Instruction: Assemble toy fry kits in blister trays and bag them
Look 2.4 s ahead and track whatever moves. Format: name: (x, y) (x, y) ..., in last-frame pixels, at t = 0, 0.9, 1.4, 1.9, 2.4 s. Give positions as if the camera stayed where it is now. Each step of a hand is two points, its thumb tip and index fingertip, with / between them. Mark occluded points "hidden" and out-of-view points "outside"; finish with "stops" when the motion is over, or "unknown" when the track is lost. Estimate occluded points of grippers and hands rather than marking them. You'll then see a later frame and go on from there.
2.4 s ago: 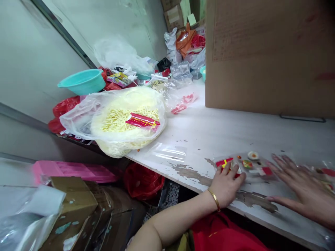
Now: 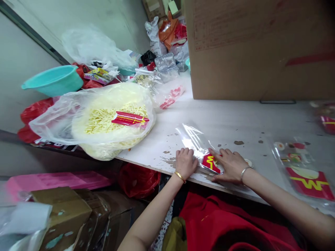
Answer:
toy fry kit in blister tray: (222, 165) (222, 162) (215, 162) (217, 173) (306, 162)
clear plastic bag: (195, 143) (196, 163) (201, 165) (213, 176) (307, 165)
left hand: (198, 158)/(197, 157) (209, 163)/(212, 153) (219, 156)/(218, 155) (247, 139)/(240, 141) (297, 118)/(291, 122)
right hand: (212, 177)/(210, 150) (222, 169)/(232, 143) (242, 158)/(237, 152) (247, 144)/(246, 149) outside

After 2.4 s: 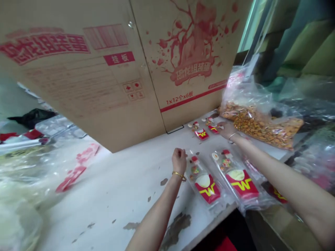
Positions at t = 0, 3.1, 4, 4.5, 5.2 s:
toy fry kit in blister tray: (212, 125) (147, 213) (149, 236) outside outside
right hand: (215, 126)/(216, 127) (155, 236)/(134, 222) outside/(127, 233) outside/(127, 250) outside

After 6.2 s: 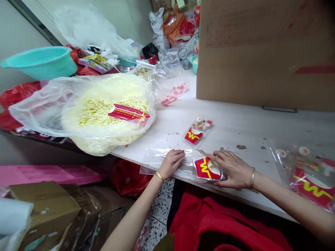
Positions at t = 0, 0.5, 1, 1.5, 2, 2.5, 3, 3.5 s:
toy fry kit in blister tray: (217, 169) (222, 171) (215, 174) (212, 175) (210, 172) (215, 169) (219, 170) (204, 177)
clear plastic bag: (166, 162) (168, 160) (176, 150) (179, 151) (173, 158) (182, 168) (186, 171) (193, 180)
left hand: (183, 160)/(187, 156) (187, 161)/(184, 162) (195, 166)/(195, 166) (189, 169)/(192, 157) (192, 180)/(190, 187) (202, 175)/(205, 162) (201, 172)/(206, 164) (221, 165)/(220, 164)
right hand: (216, 182)/(207, 153) (222, 184)/(214, 155) (215, 195)/(201, 159) (210, 192)/(199, 161) (201, 184)/(197, 158) (215, 177)/(222, 150) (232, 173)/(239, 164) (231, 168)/(221, 162)

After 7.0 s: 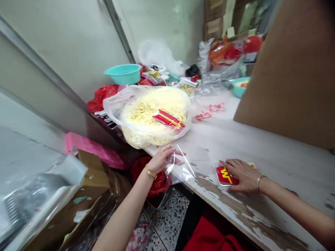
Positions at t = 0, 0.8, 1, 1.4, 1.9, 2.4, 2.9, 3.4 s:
toy fry kit in blister tray: (234, 174) (255, 183) (254, 188) (252, 200) (245, 194) (242, 189) (240, 187) (223, 187)
clear plastic bag: hidden (193, 161) (194, 159) (204, 160) (211, 160) (194, 168) (205, 179) (206, 189)
right hand: (229, 188)/(221, 162) (249, 197)/(243, 167) (249, 203)/(242, 169) (243, 213)/(234, 176) (234, 204)/(233, 173) (230, 195)/(230, 168) (259, 196)/(278, 188) (263, 190)/(254, 184)

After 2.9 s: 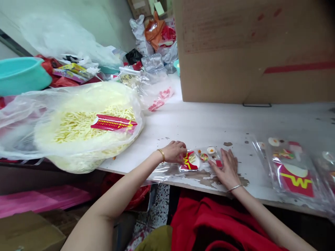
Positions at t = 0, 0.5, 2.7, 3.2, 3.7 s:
toy fry kit in blister tray: (200, 160) (186, 168) outside outside outside
clear plastic bag: (175, 166) (176, 177) outside outside outside
stack of bagged toy fry kits: (328, 174) (328, 174) (328, 174) (328, 174) (318, 162)
left hand: (185, 164)/(186, 158) (208, 153)/(206, 154) unknown
right hand: (211, 162)/(220, 149) (209, 158)/(205, 155) outside outside outside

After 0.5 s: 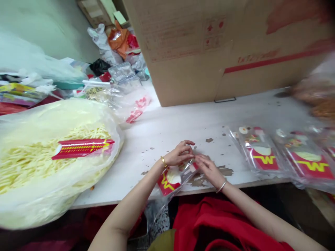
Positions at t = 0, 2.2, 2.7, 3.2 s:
toy fry kit in blister tray: (177, 176) (333, 150) (333, 150) (328, 148)
clear plastic bag: (169, 188) outside outside (331, 153)
stack of bagged toy fry kits: (326, 143) outside outside outside
stack of bagged toy fry kits: (304, 158) (304, 158) (304, 158) (279, 138)
left hand: (192, 156)/(191, 157) outside (293, 134)/(270, 128) (322, 138)/(290, 134)
right hand: (194, 161)/(190, 159) outside outside (305, 131)/(308, 134)

